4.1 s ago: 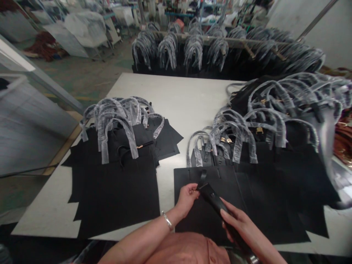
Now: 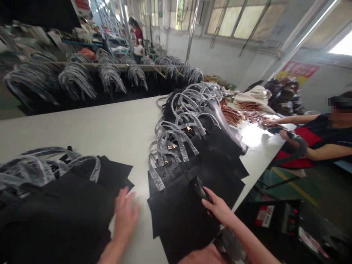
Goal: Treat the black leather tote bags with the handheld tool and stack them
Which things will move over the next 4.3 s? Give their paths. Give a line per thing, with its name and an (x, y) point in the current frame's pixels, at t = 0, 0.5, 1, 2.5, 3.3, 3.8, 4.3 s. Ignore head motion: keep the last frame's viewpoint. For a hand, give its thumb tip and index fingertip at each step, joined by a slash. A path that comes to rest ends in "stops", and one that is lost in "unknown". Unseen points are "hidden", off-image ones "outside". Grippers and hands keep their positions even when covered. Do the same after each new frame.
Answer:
black handheld tool with hose: (205, 197) (198, 184) (185, 196) (182, 184) (235, 187) (230, 204) (231, 198)
black leather tote bag: (181, 219) (181, 219) (181, 219) (181, 219) (185, 212) (182, 213) (180, 215)
left hand: (150, 203)/(150, 195) (178, 214)/(182, 203) (177, 217)/(182, 207) (173, 215)/(179, 207) (163, 197)/(155, 196) unknown
right hand: (202, 199)/(202, 188) (193, 182)/(192, 176) (183, 197)/(180, 188) (177, 184)/(178, 175) (233, 187)/(231, 178) (231, 210)/(229, 195) (231, 203)/(231, 191)

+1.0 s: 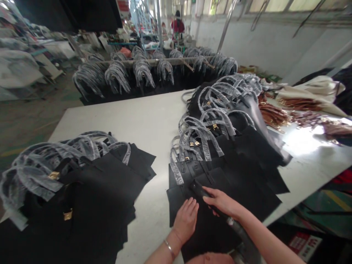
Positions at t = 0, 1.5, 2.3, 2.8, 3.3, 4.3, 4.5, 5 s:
black handheld tool with hose: (205, 197) (203, 184) (270, 203) (259, 220) (262, 215) (219, 199) (224, 190) (233, 189)
black leather tote bag: (201, 219) (201, 219) (202, 212) (200, 213) (198, 214) (193, 211) stops
left hand: (194, 214)/(200, 206) (190, 211)/(197, 205) (181, 191)/(174, 188) unknown
right hand: (203, 197)/(200, 187) (198, 183)/(200, 174) (268, 203)/(265, 191) (260, 228)/(259, 209) (261, 220)/(262, 206) (216, 197)/(214, 189) (222, 190)/(222, 181) (229, 181)/(228, 177)

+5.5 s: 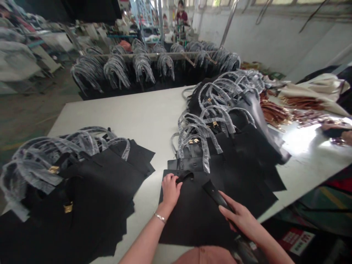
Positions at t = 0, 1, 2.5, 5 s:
black handheld tool with hose: (219, 199) (209, 204) (209, 198) (194, 193)
left hand: (179, 183)/(178, 179) (191, 201)/(196, 199) (179, 187)/(179, 182) (178, 187)/(175, 179)
right hand: (220, 206)/(219, 192) (211, 209)/(209, 195) (205, 194)/(206, 185) (192, 197)/(196, 186)

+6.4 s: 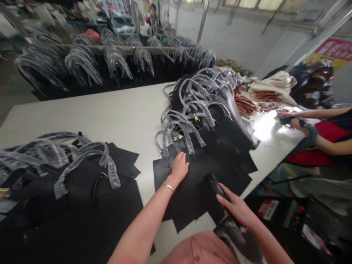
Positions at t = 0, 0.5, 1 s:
black handheld tool with hose: (218, 191) (219, 185) (220, 179)
black leather tote bag: (184, 185) (183, 198) (184, 197)

